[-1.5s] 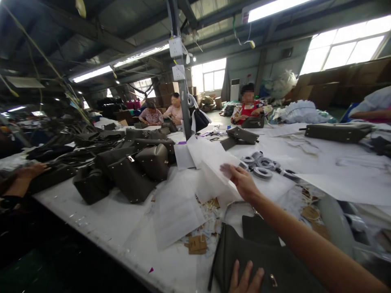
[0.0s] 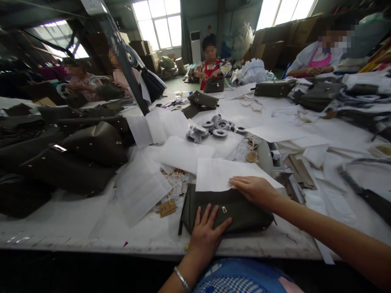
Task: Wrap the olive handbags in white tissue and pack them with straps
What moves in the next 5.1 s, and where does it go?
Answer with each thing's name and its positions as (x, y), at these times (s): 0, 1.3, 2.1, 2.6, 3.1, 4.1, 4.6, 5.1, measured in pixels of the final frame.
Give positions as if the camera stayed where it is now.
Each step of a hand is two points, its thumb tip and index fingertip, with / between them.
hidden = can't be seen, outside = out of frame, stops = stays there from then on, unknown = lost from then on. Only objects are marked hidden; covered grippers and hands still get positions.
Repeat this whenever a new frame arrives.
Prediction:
thin white wrapping sheet: (229, 175) (232, 201) (230, 201) (230, 202) (229, 202) (218, 176) (218, 179) (219, 186)
left hand: (223, 233)/(232, 219) (231, 221)/(233, 211) (222, 217)/(221, 201) (222, 217)/(222, 201) (222, 223)/(223, 204) (212, 192)/(210, 184) (212, 192)/(207, 193) (213, 193)/(206, 194)
right hand: (235, 190)/(227, 186) (226, 223)/(215, 200) (230, 218)/(223, 212) (234, 218)/(227, 220) (232, 217)/(223, 211) (231, 192)/(225, 183) (230, 190)/(232, 190) (227, 193)/(233, 193)

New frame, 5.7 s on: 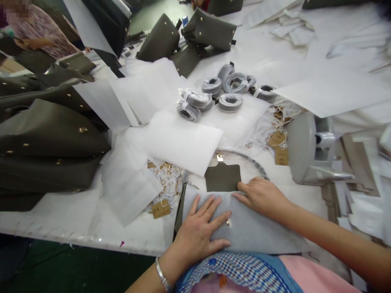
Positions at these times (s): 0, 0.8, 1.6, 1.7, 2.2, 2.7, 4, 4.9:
thin white wrapping sheet: (235, 222) (239, 231) (229, 236) stops
left hand: (228, 246)/(231, 213) (228, 247)/(232, 219) (225, 252)/(233, 248) (226, 253)/(232, 249) (229, 255)/(237, 252) (225, 252)/(233, 246) (228, 254)/(234, 249) (224, 253)/(231, 248)
right hand: (234, 194)/(242, 192) (227, 179)/(220, 169) (235, 229)/(220, 223) (235, 230)/(221, 225) (224, 225)/(228, 223) (226, 224)/(230, 224) unknown

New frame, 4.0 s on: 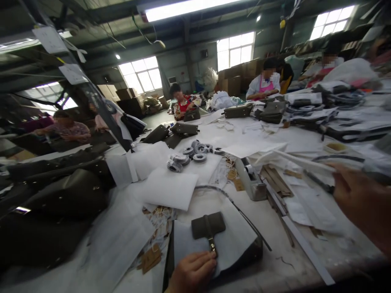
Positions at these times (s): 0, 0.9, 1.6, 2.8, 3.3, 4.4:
rectangular white foam pad: hidden (200, 232) (208, 247) hidden (215, 250) (213, 242)
white foam stick: hidden hidden hidden hidden outside (223, 277)
left hand: (213, 269)/(217, 264) (210, 272)/(216, 266) (212, 280)/(215, 256) unknown

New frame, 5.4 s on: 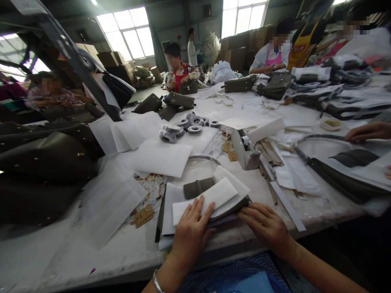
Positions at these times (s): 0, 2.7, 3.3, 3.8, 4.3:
olive handbag: (203, 205) hidden hidden (204, 194) (204, 195)
white foam stick: (199, 230) (172, 247) stops
long translucent wrapping strip: hidden hidden (300, 176) (297, 174) (283, 203)
right hand: (248, 220)/(237, 215) (255, 213)/(245, 201) (306, 175)/(300, 174) (304, 174)/(301, 174) (281, 199)/(276, 201)

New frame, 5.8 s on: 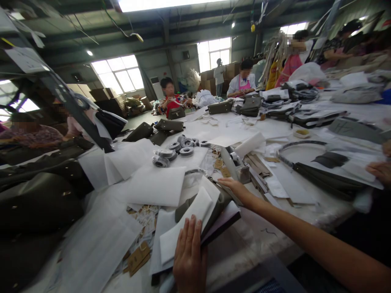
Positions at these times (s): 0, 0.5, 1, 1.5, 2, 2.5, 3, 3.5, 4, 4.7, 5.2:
olive handbag: (195, 220) (204, 228) stops
thin white wrapping sheet: (176, 223) (187, 224) stops
rectangular white foam pad: (188, 222) (199, 223) (204, 227) (209, 228) (209, 229) (205, 227) (200, 224) (202, 223) stops
long translucent wrapping strip: (247, 228) (256, 263) (271, 279) (201, 188) (199, 187) (202, 187) (237, 225) (245, 231) (232, 209) (230, 206) (229, 206)
left hand: (198, 240)/(198, 223) (207, 241)/(215, 223) (218, 245)/(224, 228) (225, 245)/(226, 229) (221, 239)/(222, 232) (220, 248)/(221, 229) (210, 240)/(218, 222) (213, 238)/(224, 221) (213, 238)/(224, 221) (235, 234)/(225, 214) (233, 231)/(226, 216)
right hand: (221, 189)/(215, 184) (230, 256)/(227, 247) (237, 237)/(219, 219) (206, 191)/(205, 189) (204, 192)/(208, 189) (209, 191)/(208, 192) (242, 228)/(229, 231) (256, 233)/(232, 234) (234, 226)/(225, 223) (235, 229)/(226, 224) (237, 233)/(229, 227)

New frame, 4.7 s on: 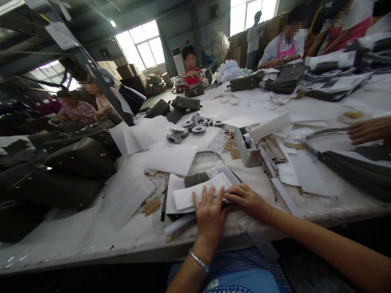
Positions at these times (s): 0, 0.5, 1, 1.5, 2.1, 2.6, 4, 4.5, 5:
right hand: (231, 202)/(223, 196) (231, 204)/(225, 199) (210, 180)/(209, 175) (214, 180)/(216, 181) (283, 231)/(256, 223) (278, 238)/(252, 235) (249, 233)/(244, 225) (257, 235)/(241, 231) (255, 238)/(241, 235)

